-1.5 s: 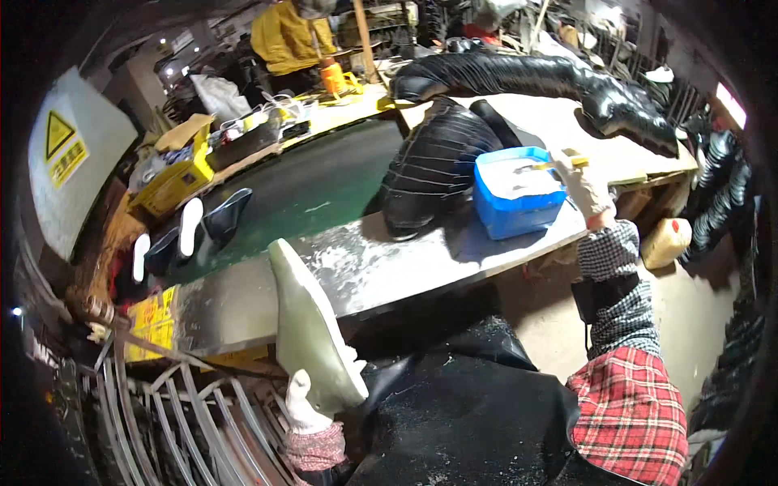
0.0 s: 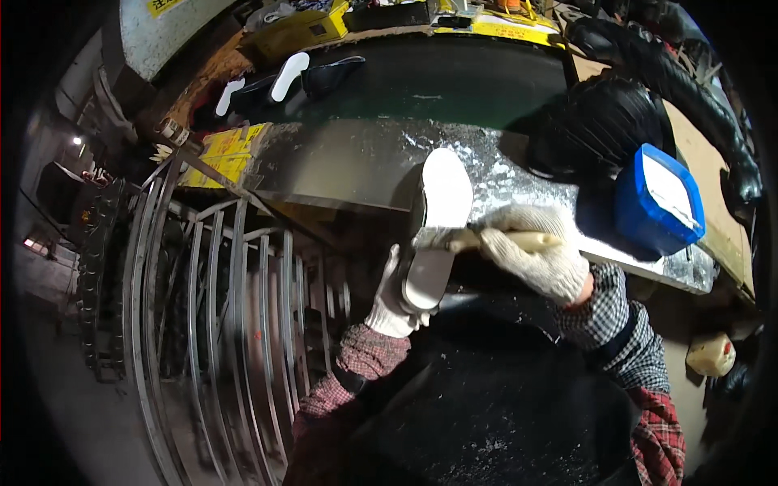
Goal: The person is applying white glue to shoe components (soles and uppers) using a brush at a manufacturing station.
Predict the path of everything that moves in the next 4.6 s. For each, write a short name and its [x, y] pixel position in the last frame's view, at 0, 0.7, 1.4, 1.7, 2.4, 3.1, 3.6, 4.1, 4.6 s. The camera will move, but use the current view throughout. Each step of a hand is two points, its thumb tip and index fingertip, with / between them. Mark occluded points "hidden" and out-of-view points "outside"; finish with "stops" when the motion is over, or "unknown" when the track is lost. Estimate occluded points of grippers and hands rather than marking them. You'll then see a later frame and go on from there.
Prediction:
wooden-handled glue brush: [474, 239] [421, 163] [659, 210] [705, 209] [458, 140] [377, 215] [545, 179] [530, 204] [498, 216]
shoe last with white sole: [438, 225] [385, 168] [294, 81] stops
black shoe upper: hidden hidden [558, 150] [477, 130] [394, 214] [424, 154] [407, 186] [389, 97] [344, 68]
left hand: [392, 241]/[441, 250] [348, 170]/[385, 175] [523, 118]/[526, 139] [436, 89]/[444, 108] [393, 231]/[390, 210] [438, 205]/[431, 179] [398, 211]/[395, 196] [409, 132]/[401, 127] [349, 408]/[346, 406]
right hand: [487, 240]/[482, 238] [448, 197]/[434, 191] [669, 238]/[671, 219] [707, 210]/[707, 207] [490, 157]/[483, 134] [386, 231]/[380, 191] [564, 202]/[558, 192] [544, 222]/[542, 197] [532, 213]/[525, 206]

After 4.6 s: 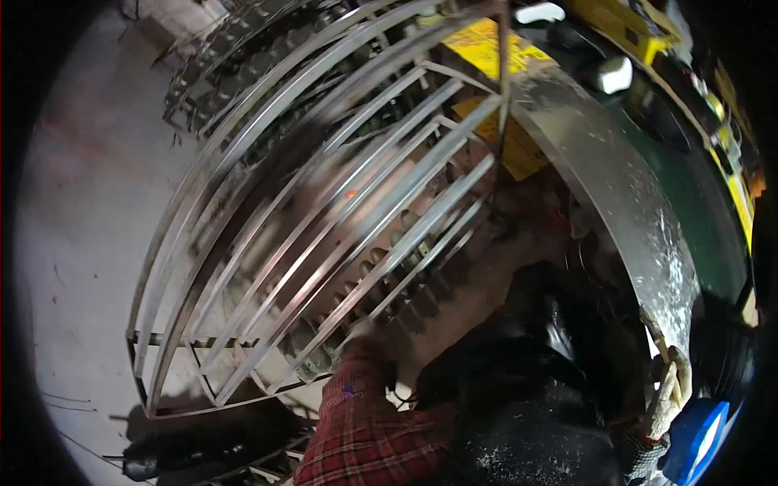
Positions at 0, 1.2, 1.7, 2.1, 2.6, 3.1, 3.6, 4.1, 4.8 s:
wooden-handled glue brush: [658, 340] hidden hidden [693, 312] [664, 365] [631, 386] [679, 359] [692, 445] hidden
shoe last with white sole: hidden [696, 400] [696, 357] [682, 312] [688, 329] [676, 331] [680, 316] hidden hidden
black shoe upper: hidden hidden hidden hidden hidden hidden hidden [714, 361] [686, 277]
left hand: [389, 332]/[385, 326] [558, 287]/[580, 298] [565, 265]/[586, 327] [565, 276]/[587, 326] [576, 273]/[606, 307] [577, 274]/[598, 311] [560, 272]/[584, 311] [664, 199]/[666, 220] [619, 217]/[644, 237]

